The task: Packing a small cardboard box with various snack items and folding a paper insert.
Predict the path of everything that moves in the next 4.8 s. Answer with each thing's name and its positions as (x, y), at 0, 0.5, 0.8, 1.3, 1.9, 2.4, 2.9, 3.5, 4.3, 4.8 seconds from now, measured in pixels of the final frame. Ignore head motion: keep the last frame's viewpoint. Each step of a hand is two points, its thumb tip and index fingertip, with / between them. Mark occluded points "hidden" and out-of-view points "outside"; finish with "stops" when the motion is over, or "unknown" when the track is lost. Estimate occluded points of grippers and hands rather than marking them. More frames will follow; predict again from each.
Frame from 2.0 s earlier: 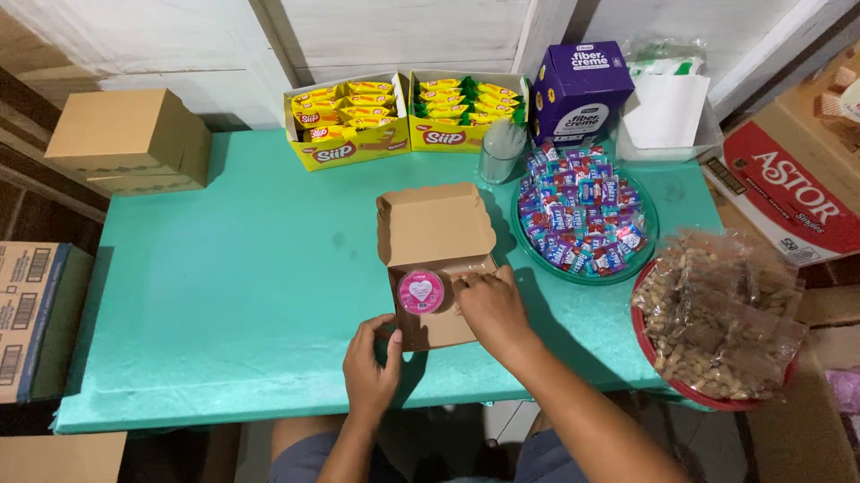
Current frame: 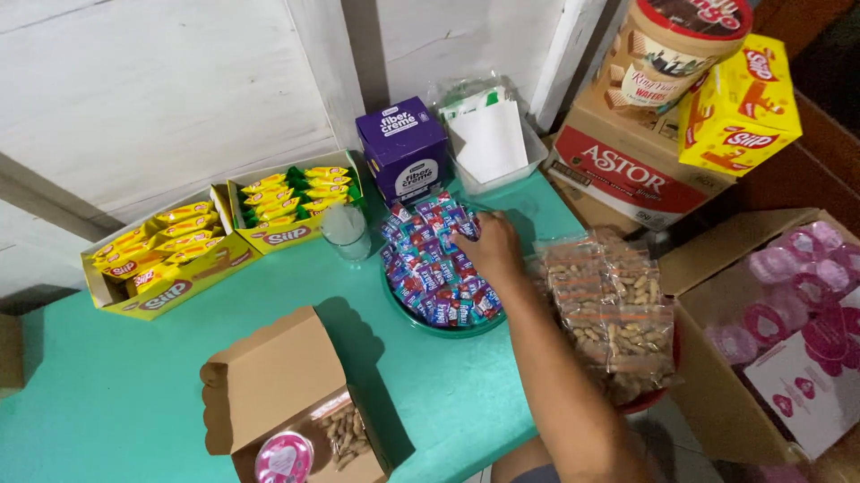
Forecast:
blue and purple wrapped candies: hidden (465, 228) (466, 224) (306, 407) outside outside outside outside outside outside
right hand: (456, 236)/(475, 227) (455, 236)/(469, 227) (456, 228)/(471, 218) (349, 354)/(365, 342) outside outside outside outside/(272, 478) (341, 472)/(347, 463) (352, 432)/(356, 436)

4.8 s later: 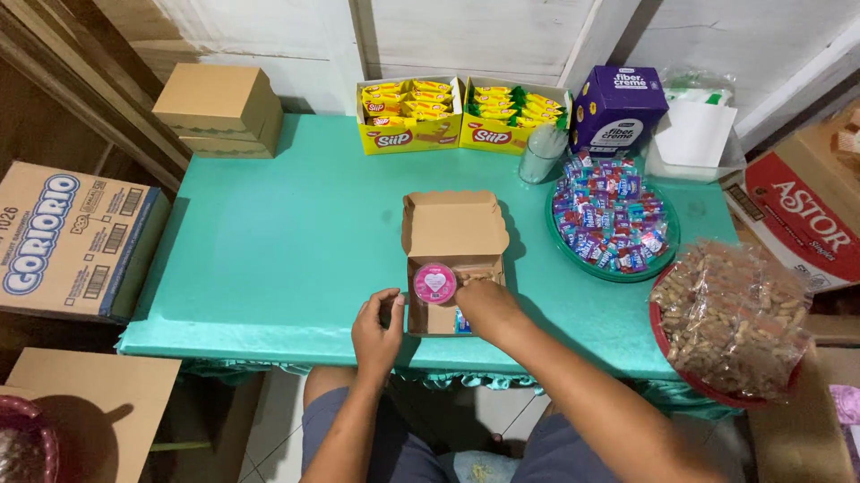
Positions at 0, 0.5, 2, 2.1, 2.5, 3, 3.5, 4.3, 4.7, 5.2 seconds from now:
yellow Siip snack packet: hidden hidden (383, 106) (385, 108) (390, 80) (443, 211) (442, 286) (449, 314) (442, 315) (436, 320)
right hand: (473, 304)/(474, 309) (465, 297)/(459, 287) (380, 103)/(374, 89) (376, 104)/(370, 84) (377, 73)/(386, 64) (457, 210)/(463, 195) (456, 298)/(465, 274) (457, 316)/(454, 298) (448, 315)/(449, 302) (442, 317)/(452, 320)

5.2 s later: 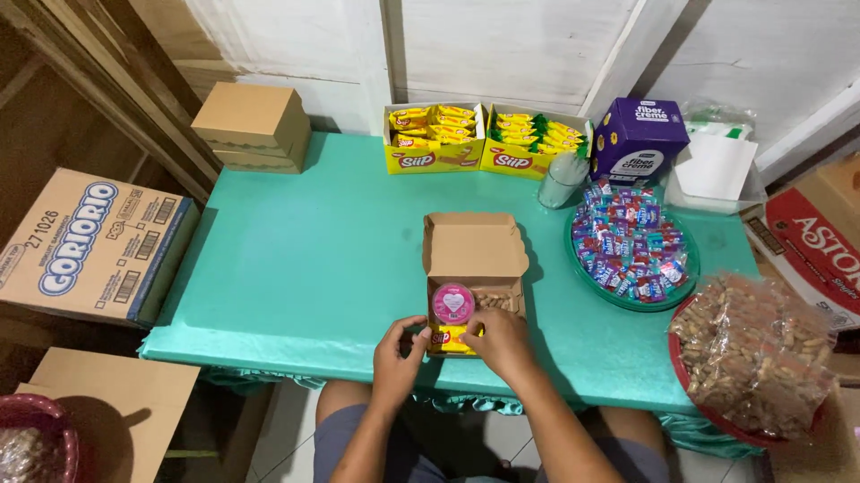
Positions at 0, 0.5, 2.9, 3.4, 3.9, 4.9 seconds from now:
white paper napkin: (715, 166) (715, 166) (708, 164) (730, 156) (714, 184) (492, 337)
right hand: (460, 337)/(470, 340) (472, 323)/(472, 319) (742, 156)/(752, 150) (767, 141)/(770, 132) (730, 155)/(730, 149) (525, 288)/(522, 284)

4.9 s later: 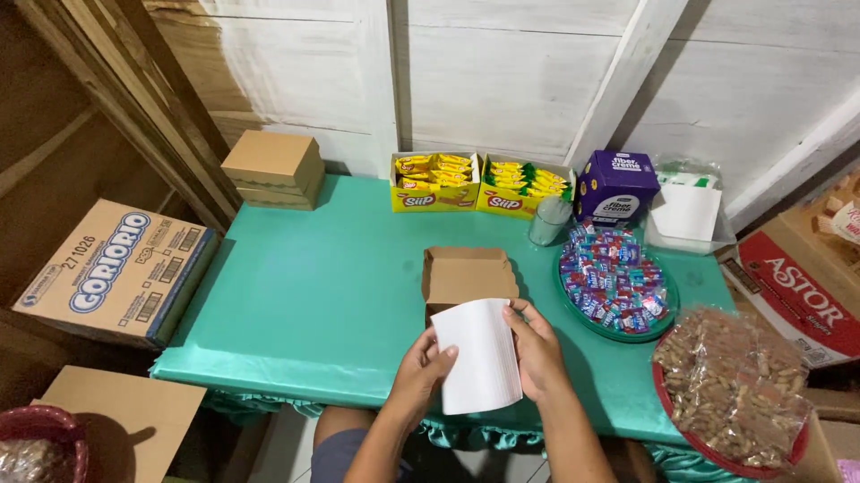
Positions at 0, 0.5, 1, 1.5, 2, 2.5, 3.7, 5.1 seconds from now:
white paper napkin: (477, 354) (463, 344) (452, 343) (449, 347) (451, 355) (455, 360) (457, 360) (475, 348)
left hand: (451, 346)/(449, 323) (439, 352)/(445, 337) (439, 345)/(453, 336) (431, 338)/(443, 332) (446, 356)/(436, 329) (439, 347)/(441, 331) (449, 348)/(438, 324) (459, 357)/(462, 352)
right hand: (506, 310)/(504, 307) (491, 339)/(494, 328) (483, 360)/(465, 350) (474, 369)/(457, 363) (490, 368)/(479, 348) (482, 364)/(479, 352) (486, 371)/(479, 362) (492, 357)/(493, 345)

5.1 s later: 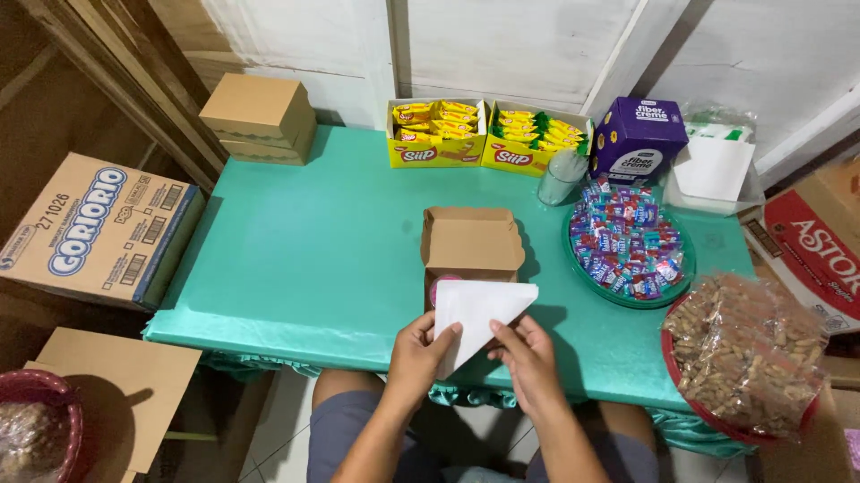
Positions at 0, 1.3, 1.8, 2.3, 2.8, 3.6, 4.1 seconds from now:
white paper napkin: (476, 317) (463, 316) (461, 317) (455, 318) (456, 320) (461, 330) (463, 313)
left hand: (458, 326)/(462, 321) (462, 325)/(471, 321) (455, 327)/(466, 316) (442, 311)/(455, 324) (440, 309)/(449, 332) (449, 316)/(462, 322) (454, 325)/(469, 308)
right hand: (494, 326)/(494, 314) (483, 327)/(476, 318) (483, 326)/(471, 314) (476, 329)/(491, 311) (490, 325)/(486, 308) (488, 352)/(472, 337) (496, 328)/(494, 325)

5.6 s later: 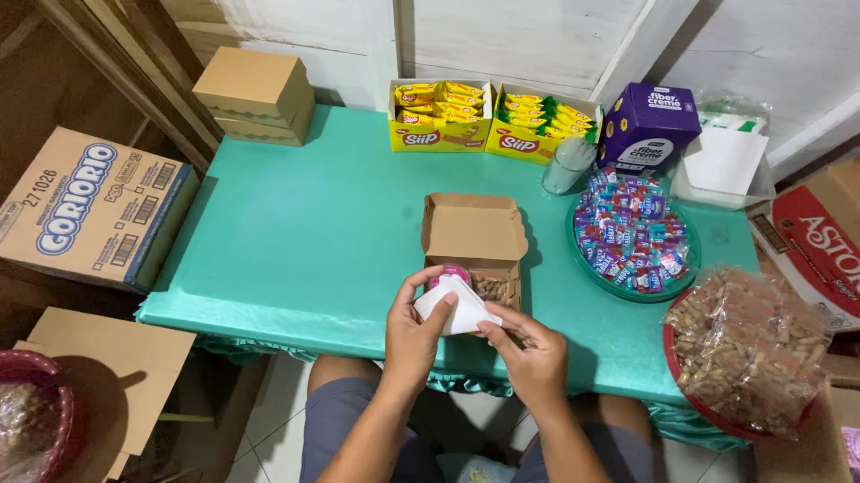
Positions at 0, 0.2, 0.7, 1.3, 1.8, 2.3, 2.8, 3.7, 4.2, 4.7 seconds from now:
white paper napkin: (457, 306) (457, 305) (456, 302) (467, 292) (476, 299) (481, 279) (511, 262) (476, 265) (485, 260) (489, 263)
left hand: (453, 296)/(443, 271) (457, 300)/(447, 270) (461, 297)/(437, 258) (472, 310)/(481, 302) (477, 324)/(479, 310) (463, 287)/(468, 277) (418, 280)/(420, 270) (428, 285)/(426, 274) (424, 288)/(423, 275) (433, 212)/(428, 215)
right hand: (484, 326)/(488, 305) (490, 320)/(489, 304) (491, 316)/(490, 305) (482, 326)/(491, 308) (491, 309)/(490, 306) (496, 292)/(501, 276) (513, 293)/(510, 284) (480, 279)/(476, 269) (490, 281)/(490, 270) (512, 215)/(522, 220)

